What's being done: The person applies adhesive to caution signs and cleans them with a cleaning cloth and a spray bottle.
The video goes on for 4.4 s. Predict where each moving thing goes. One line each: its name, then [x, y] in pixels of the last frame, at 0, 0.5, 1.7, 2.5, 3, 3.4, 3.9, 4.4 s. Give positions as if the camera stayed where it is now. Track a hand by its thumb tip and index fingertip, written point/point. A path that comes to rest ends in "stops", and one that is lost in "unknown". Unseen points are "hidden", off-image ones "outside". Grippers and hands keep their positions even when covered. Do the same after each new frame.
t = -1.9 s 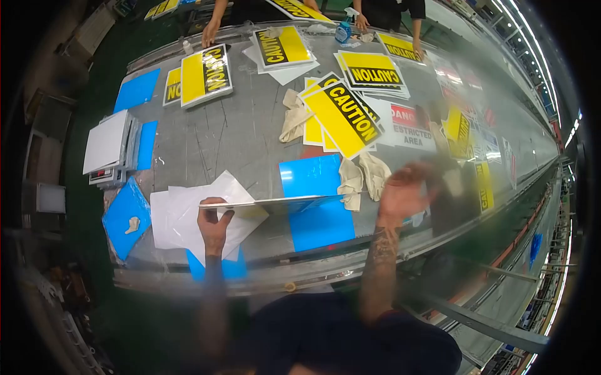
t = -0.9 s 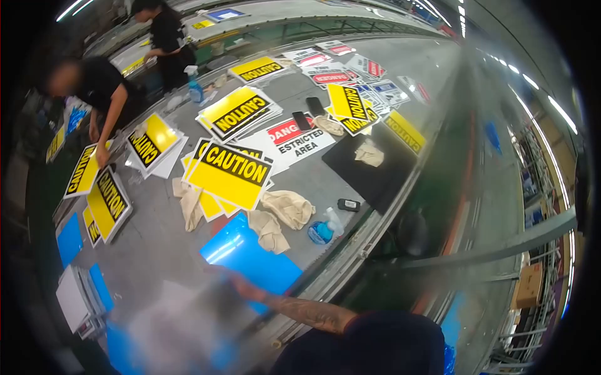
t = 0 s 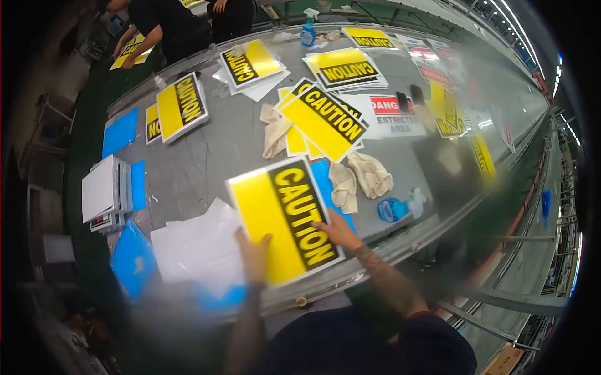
yellow caution sign: [285, 220] [308, 220] [308, 220] [303, 209] [306, 214] [291, 213] [286, 242] [276, 234]
stack of yellow caution signs: [285, 220] [308, 220] [308, 220] [303, 209] [306, 214] [291, 213] [286, 242] [276, 234]
left hand: [271, 235]/[242, 227] [262, 284]/[263, 286] [287, 306]/[283, 308] [274, 188]/[270, 179] [276, 184]/[268, 179] [261, 169]/[258, 164] [224, 248]/[218, 238] [283, 290]/[280, 282]
right hand: [313, 224]/[317, 211] [372, 218]/[373, 212] [350, 270]/[352, 265] [348, 272]/[338, 267] [336, 261]/[323, 260] [333, 254]/[319, 252] [339, 261]/[336, 253] [295, 204]/[295, 194]

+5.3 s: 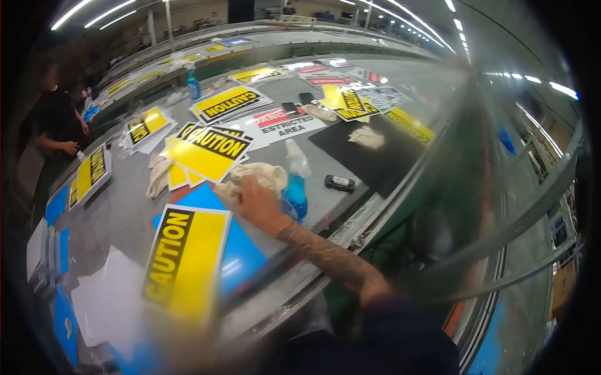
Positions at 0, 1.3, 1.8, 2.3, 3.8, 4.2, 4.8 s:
yellow caution sign: [188, 261] [208, 250] [212, 247] [212, 247] [208, 252] [215, 254] [227, 254]
stack of yellow caution signs: [188, 261] [208, 250] [212, 247] [212, 247] [208, 252] [215, 254] [227, 254]
beige cleaning cloth: [235, 190] [246, 255] [246, 255] [246, 255] [244, 255] [210, 252] [191, 282]
blue spray bottle: [295, 190] [296, 199] [273, 237] [255, 252] [294, 198] stops
left hand: [189, 315]/[194, 308] [174, 313]/[153, 286] [166, 313]/[153, 291] [164, 311]/[152, 292] [192, 313]/[190, 306] [208, 321]/[209, 307] [204, 323]/[208, 310]
right hand: [237, 193]/[243, 184] [288, 173]/[296, 154] [215, 251]/[215, 235] [194, 262]/[201, 252] [249, 263]/[243, 249] [205, 254]/[196, 243] [195, 277]/[178, 265]

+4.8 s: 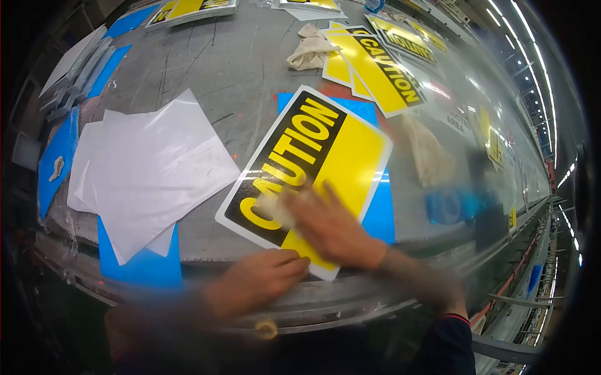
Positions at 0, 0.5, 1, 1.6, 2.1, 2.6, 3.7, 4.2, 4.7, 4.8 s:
yellow caution sign: [308, 178] [307, 180] [312, 178] [321, 182] [313, 185] [305, 181] [314, 182] [313, 182] [314, 184] [309, 181]
stack of yellow caution signs: [308, 178] [307, 180] [312, 178] [321, 182] [313, 185] [305, 181] [314, 182] [313, 182] [314, 184] [309, 181]
beige cleaning cloth: [280, 204] [353, 125] [296, 177] [332, 157] [335, 189] [302, 161] [318, 157] [302, 178] [321, 135] [300, 163]
left hand: [287, 283]/[306, 270] [288, 280]/[304, 270] [291, 274]/[307, 267] [293, 273]/[307, 269] [293, 281]/[304, 273] [295, 275]/[301, 270] [292, 272]/[305, 271] [290, 272]/[303, 270] [288, 272]/[303, 269] [286, 270]/[299, 265]
right hand: [306, 212]/[295, 182] [360, 145]/[362, 125] [315, 200]/[309, 166] [346, 178]/[349, 150] [318, 215]/[301, 186] [279, 190]/[266, 167] [284, 195]/[270, 160] [296, 189]/[280, 158] [312, 123]/[322, 96] [280, 159]/[277, 123]

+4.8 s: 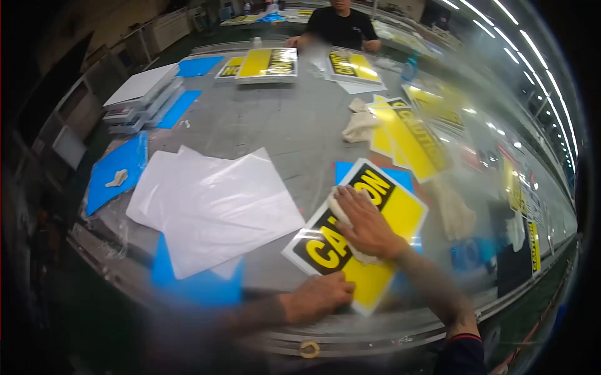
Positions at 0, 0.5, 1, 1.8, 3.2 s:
beige cleaning cloth: [349, 220] [337, 238] [327, 260] [352, 256] [382, 207]
left hand: [332, 302]/[344, 299] [340, 318]/[341, 313] [342, 316]/[344, 307] [290, 253]/[282, 248] [294, 258]/[290, 250]
right hand: [337, 214]/[336, 186] [331, 240]/[310, 224] [321, 264]/[297, 253] [342, 253]/[324, 234] [371, 195]/[377, 173]

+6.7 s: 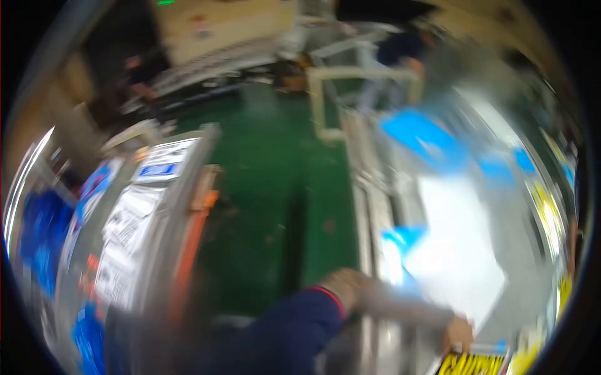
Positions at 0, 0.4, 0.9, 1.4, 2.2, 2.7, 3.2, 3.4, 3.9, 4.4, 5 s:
yellow caution sign: [472, 364] outside outside outside outside outside outside outside outside outside outside
stack of yellow caution signs: [472, 364] outside outside outside outside outside outside outside outside outside outside
beige cleaning cloth: hidden outside hidden outside outside outside hidden outside [455, 360] outside outside
left hand: [434, 359]/[450, 354] [435, 354]/[454, 354] [448, 368]/[471, 362] outside outside outside [457, 358]/[470, 352] [430, 367]/[440, 369] [415, 366]/[427, 373] [422, 371]/outside [423, 369]/[449, 362]
right hand: outside/[485, 374] outside unknown

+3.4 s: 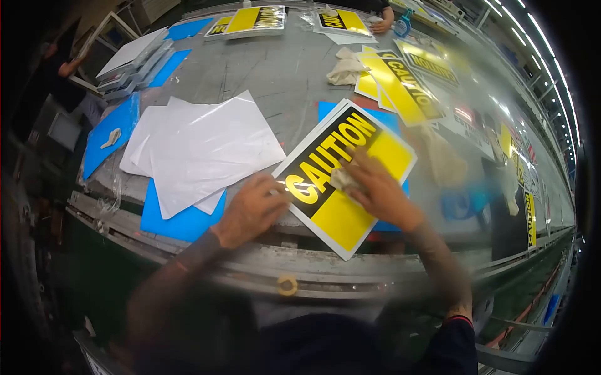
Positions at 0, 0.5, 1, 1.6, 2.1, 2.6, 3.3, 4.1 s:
yellow caution sign: [345, 176] [341, 177] [341, 176] [347, 178] [349, 179] [346, 177] [344, 176] [332, 145]
beige cleaning cloth: [347, 180] [298, 173] [360, 117] [360, 159] [369, 161] [394, 135] [421, 169] [427, 168]
left hand: [283, 211]/[289, 201] [279, 225]/[293, 213] [289, 218]/[298, 209] [288, 216]/[291, 184] [293, 206]/[289, 187] [293, 206]/[288, 186] [286, 194]/[266, 168] [241, 120]/[238, 119]
right hand: [347, 192]/[343, 162] [301, 172]/[295, 151] [357, 126]/[357, 110] [358, 174]/[352, 157] [366, 177]/[361, 157] [388, 142]/[387, 125] [431, 162]/[432, 150] [428, 169]/[426, 153]

